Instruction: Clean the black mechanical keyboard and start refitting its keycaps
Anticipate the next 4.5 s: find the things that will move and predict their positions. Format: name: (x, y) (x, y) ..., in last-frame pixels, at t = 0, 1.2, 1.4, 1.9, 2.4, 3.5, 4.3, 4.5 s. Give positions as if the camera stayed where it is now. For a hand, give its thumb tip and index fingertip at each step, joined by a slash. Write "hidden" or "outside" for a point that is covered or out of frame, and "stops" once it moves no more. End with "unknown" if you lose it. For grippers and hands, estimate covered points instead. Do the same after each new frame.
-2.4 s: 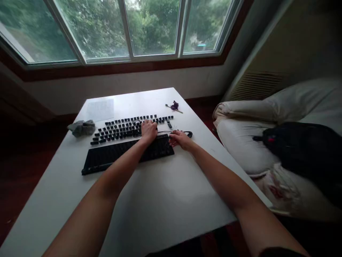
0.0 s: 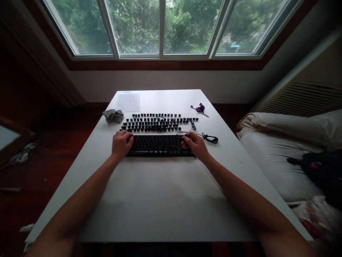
black mechanical keyboard: (158, 146) (150, 147) stops
wire keycap puller: (182, 140) (101, 145) (102, 144) (106, 147) (109, 141) (121, 132) stops
black keycap: hidden hidden hidden hidden (106, 146) (118, 136) stops
left hand: (133, 137)/(134, 137) (110, 142)/(113, 137) (111, 138)/(113, 137) (111, 139)/(114, 138) (111, 139)/(113, 137) (116, 136)/(120, 134) (118, 137)/(122, 134) (118, 138)/(121, 135)
right hand: (184, 138)/(184, 139) (100, 146)/(101, 146) (102, 149)/(102, 149) (106, 150)/(105, 149) (109, 144)/(109, 144) (123, 129)/(126, 131) stops

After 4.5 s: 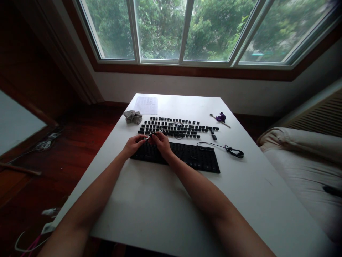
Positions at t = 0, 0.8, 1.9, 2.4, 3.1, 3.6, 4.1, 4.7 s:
wire keycap puller: (151, 135) (150, 136) (152, 136) (153, 135) (153, 135) (151, 140) (152, 144) (154, 142)
black keycap: (146, 138) (146, 140) (147, 140) (146, 139) (144, 138) (135, 134) stops
left hand: (146, 140)/(148, 137) (145, 141)/(148, 142) (146, 142)/(149, 141) (145, 139)/(148, 138) (145, 140)/(145, 136) (136, 136)/(136, 133) (137, 138)/(139, 134) (137, 136)/(139, 134)
right hand: (153, 135)/(153, 136) (153, 136)/(153, 137) (154, 135)/(154, 137) (155, 134)/(156, 136) (156, 133)/(157, 135) (150, 139)/(151, 141) (152, 144)/(152, 146) (153, 141)/(154, 143)

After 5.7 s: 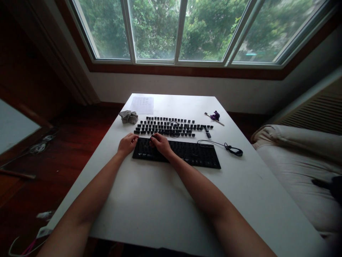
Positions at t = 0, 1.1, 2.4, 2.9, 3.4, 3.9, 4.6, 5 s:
wire keycap puller: (152, 138) (139, 143) (151, 138) (154, 137) (152, 139) (153, 138) (154, 139) (163, 136)
left hand: (137, 139)/(139, 138) (139, 146)/(141, 140) (141, 140)/(143, 139) (147, 144)/(150, 139) (146, 146)/(150, 140) (148, 144)/(149, 142) (146, 147)/(148, 142) (150, 146)/(151, 143)
right hand: (151, 138)/(152, 140) (140, 150)/(140, 151) (155, 135)/(153, 135) (157, 134)/(155, 134) (154, 137)/(153, 137) (155, 136)/(154, 136) (156, 136)/(155, 137) (166, 132)/(165, 134)

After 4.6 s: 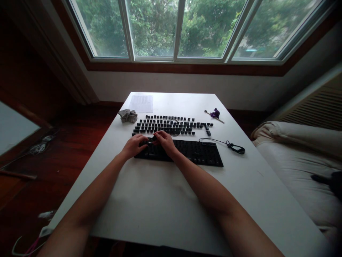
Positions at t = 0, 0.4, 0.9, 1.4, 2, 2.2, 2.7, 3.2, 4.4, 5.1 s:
wire keycap puller: (154, 138) (163, 134) (163, 135) (162, 136) (161, 137) (161, 137) (160, 136) (159, 137) (139, 144) (150, 146)
black keycap: (148, 142) (149, 141) (145, 137) (138, 133) (139, 134) (138, 134) (138, 134) (138, 134) hidden hidden
left hand: (146, 145)/(148, 141) (150, 144)/(151, 142) (144, 139)/(144, 137) (139, 135)/(141, 133) (139, 136)/(140, 133) (138, 136)/(140, 132) (134, 136)/(138, 132) (133, 135)/(139, 132) (143, 141)/(145, 138) (144, 140)/(145, 138)
right hand: (156, 134)/(155, 135) (166, 130)/(164, 132) (165, 131)/(164, 133) (165, 131)/(164, 134) (163, 132)/(162, 135) (163, 132)/(162, 134) (162, 132)/(161, 134) (161, 132)/(160, 135) (141, 149)/(142, 151) (153, 146)/(149, 146)

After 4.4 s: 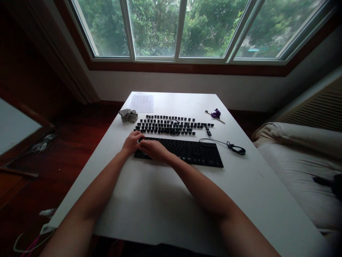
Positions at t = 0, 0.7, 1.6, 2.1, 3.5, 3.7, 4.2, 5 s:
wire keycap puller: (139, 143) (150, 146) (156, 135) (155, 137) (159, 136) stops
black keycap: hidden (148, 151) (151, 139) (151, 141) (147, 141) (148, 141) (145, 133) (144, 132)
left hand: (143, 141)/(146, 138) (144, 140)/(145, 138) (150, 142)/(153, 136) (149, 144)/(153, 139) (147, 142)/(149, 139) (148, 143)/(149, 140) (144, 134)/(147, 131) (143, 134)/(145, 132)
right hand: (141, 149)/(142, 151) (153, 147)/(149, 147) (159, 133)/(158, 132) (157, 136)/(156, 135) (159, 134)/(159, 134) (160, 135)/(159, 135) stops

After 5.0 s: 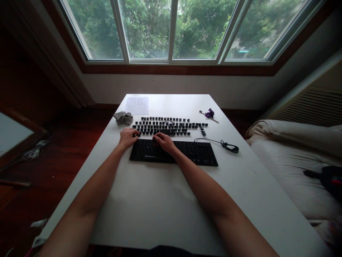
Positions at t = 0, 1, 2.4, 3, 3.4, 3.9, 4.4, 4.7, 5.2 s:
black keycap: (138, 135) (139, 136) (140, 136) (142, 137) stops
left hand: (137, 137)/(139, 134) (141, 136)/(137, 138) (141, 136)/(140, 138) (143, 139)/(142, 139) (145, 139)/(144, 140) stops

